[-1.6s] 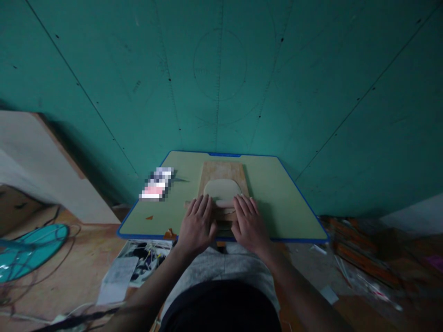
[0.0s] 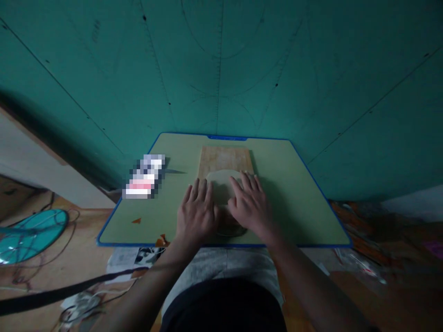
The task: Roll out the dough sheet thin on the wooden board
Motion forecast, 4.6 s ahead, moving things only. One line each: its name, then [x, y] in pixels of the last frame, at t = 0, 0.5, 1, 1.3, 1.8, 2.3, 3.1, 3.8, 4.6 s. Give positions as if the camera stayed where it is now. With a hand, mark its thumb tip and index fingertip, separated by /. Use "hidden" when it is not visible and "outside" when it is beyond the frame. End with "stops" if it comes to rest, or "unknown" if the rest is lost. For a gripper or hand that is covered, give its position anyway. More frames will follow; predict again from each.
wooden rolling pin: [223, 208] [224, 217] [224, 197] [224, 187] [224, 190] [224, 194] stops
left hand: [214, 202]/[211, 183] [219, 222]/[214, 200] [214, 184]/[211, 169] [212, 160]/[211, 155] [212, 167]/[209, 161] [213, 177]/[211, 168] [215, 179]/[212, 166] [219, 181]/[216, 174] [217, 178]/[217, 168]
right hand: [232, 196]/[230, 177] [233, 211]/[230, 193] [233, 174]/[230, 168] [232, 159]/[231, 158] [231, 162]/[229, 160] [232, 168]/[228, 160] [225, 173]/[222, 159] [225, 177]/[222, 167] [225, 172]/[222, 166]

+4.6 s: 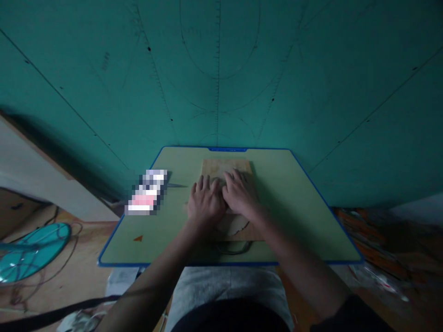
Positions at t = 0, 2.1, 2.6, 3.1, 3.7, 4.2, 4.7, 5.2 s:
wooden rolling pin: [224, 208] [222, 212] [222, 212] [226, 214] [221, 209] [189, 167] [207, 150] [215, 150]
right hand: [226, 185]/[223, 178] [242, 208]/[241, 213] [242, 208]/[242, 212] [243, 210]/[242, 202] [227, 163]/[227, 164] [230, 165]/[226, 169] [231, 188]/[231, 175] [233, 192]/[232, 178]

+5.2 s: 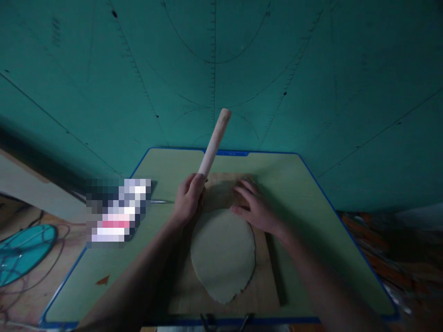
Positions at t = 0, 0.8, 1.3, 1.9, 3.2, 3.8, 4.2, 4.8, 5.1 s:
wooden rolling pin: [208, 158] [209, 160] [211, 160] [210, 161] [211, 163] [210, 164] [207, 166] [176, 199] [180, 205]
flat oval dough sheet: [223, 254] [223, 254] [223, 254] [223, 254] [223, 254] [223, 254] [223, 254] [223, 254] [221, 267]
left hand: [202, 175]/[207, 183] [203, 176]/[207, 185] [204, 177]/[208, 186] [204, 177]/[208, 186] [206, 177]/[208, 186] [206, 178]/[208, 188] [203, 177]/[205, 187] [186, 226]/[181, 221] [189, 233]/[186, 226]
right hand: [230, 207]/[230, 189] [245, 200]/[232, 196] [242, 212]/[229, 212] [237, 232]/[227, 210] [236, 235]/[230, 217] [238, 236]/[234, 216] [237, 235]/[233, 213] [234, 226]/[232, 207] [244, 235]/[242, 213]

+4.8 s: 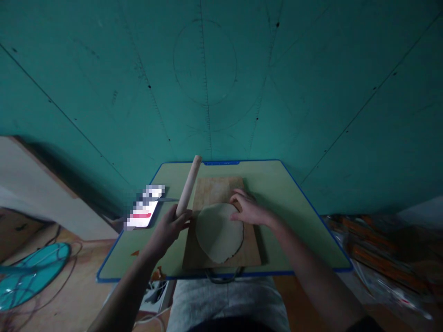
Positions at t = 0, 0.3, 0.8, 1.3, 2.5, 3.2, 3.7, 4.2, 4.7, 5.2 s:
wooden rolling pin: [186, 194] [189, 197] [190, 196] [202, 200] [218, 208] [219, 210] [221, 203] stops
left hand: [194, 212]/[189, 212] [196, 216]/[193, 216] [197, 216]/[194, 216] [196, 219]/[191, 223] [217, 199]/[210, 188] [215, 200]/[211, 193] [190, 179]/[194, 183] stops
right hand: [230, 218]/[229, 204] [238, 223]/[236, 207] [234, 235]/[231, 217] [242, 232]/[239, 221] [236, 193]/[236, 185] [241, 200]/[238, 190] [241, 190]/[235, 184] [243, 183]/[242, 179] [250, 177]/[248, 175] [241, 181]/[238, 176]

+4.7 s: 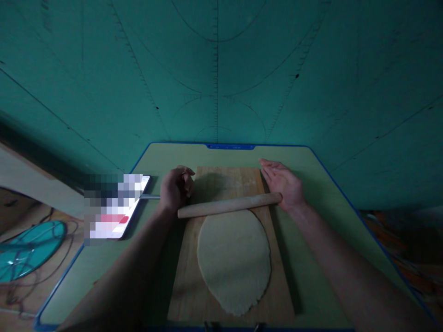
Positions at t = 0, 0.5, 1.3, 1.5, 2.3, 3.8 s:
right hand: [271, 170]/[268, 166] [257, 174]/[252, 166] [258, 169]/[253, 173] [261, 167]/[255, 176] [259, 182]/[245, 175] [243, 192]/[236, 183]

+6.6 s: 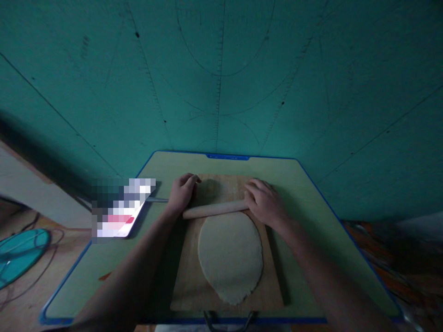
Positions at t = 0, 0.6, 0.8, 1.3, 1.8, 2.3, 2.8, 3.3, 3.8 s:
wooden rolling pin: [227, 207] [227, 207] [227, 207] [227, 207] [227, 207] [227, 207] [229, 209] [235, 240] [235, 228]
right hand: [248, 192]/[242, 191] [253, 191]/[246, 190] [254, 191]/[245, 190] [255, 191]/[245, 190] [252, 191]/[243, 190] [249, 191]/[245, 196] [219, 222]/[216, 209] [224, 241]/[224, 235] [208, 219]/[213, 202]

